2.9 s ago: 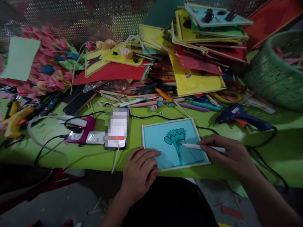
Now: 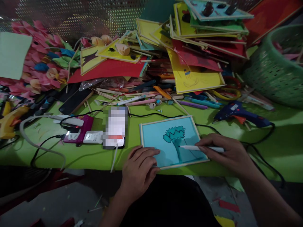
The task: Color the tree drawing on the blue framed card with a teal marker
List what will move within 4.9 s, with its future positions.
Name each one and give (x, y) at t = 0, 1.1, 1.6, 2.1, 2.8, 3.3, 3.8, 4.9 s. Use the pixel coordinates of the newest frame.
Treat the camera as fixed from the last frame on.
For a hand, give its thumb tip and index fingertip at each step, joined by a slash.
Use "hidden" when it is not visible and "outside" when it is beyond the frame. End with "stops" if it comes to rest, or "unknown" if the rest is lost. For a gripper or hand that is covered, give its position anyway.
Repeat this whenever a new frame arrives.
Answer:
white marker with teal tip: (202, 148) (206, 144) (207, 143) (205, 145) (204, 146) (203, 149) (208, 143) (204, 150)
right hand: (199, 146)/(197, 147) (203, 141)/(201, 142) (204, 141)/(202, 142) (201, 143)/(201, 145) (200, 147)/(199, 147) (201, 147)/(199, 148) (205, 142)/(203, 142) (201, 147)/(201, 148)

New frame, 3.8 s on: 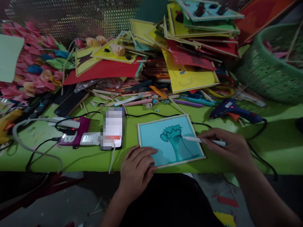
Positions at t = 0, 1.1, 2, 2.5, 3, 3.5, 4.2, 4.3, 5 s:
white marker with teal tip: (204, 141) (200, 147) (202, 144) (204, 144) (205, 142) (203, 144) (199, 147) (200, 149) (204, 144)
right hand: (200, 139)/(199, 140) (197, 145)/(197, 146) (199, 143)/(198, 144) (200, 141)/(200, 143) (201, 140)/(201, 142) (200, 141)/(199, 143) (197, 148)/(195, 149) (197, 148)/(195, 149) (201, 144)/(200, 145)

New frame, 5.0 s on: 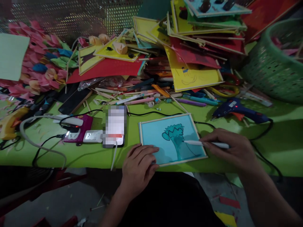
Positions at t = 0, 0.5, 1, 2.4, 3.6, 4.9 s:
white marker with teal tip: (206, 144) (207, 145) (208, 143) (204, 148) (212, 140) (212, 146)
left hand: (157, 163)/(156, 164) (157, 162)/(156, 164) (157, 162)/(156, 164) (156, 162)/(157, 164) (157, 161)/(157, 162) (156, 153)/(161, 147)
right hand: (203, 143)/(202, 145) (204, 142)/(204, 144) (204, 142)/(204, 144) (201, 146)/(200, 148) (211, 139)/(207, 135) (209, 144)/(211, 141)

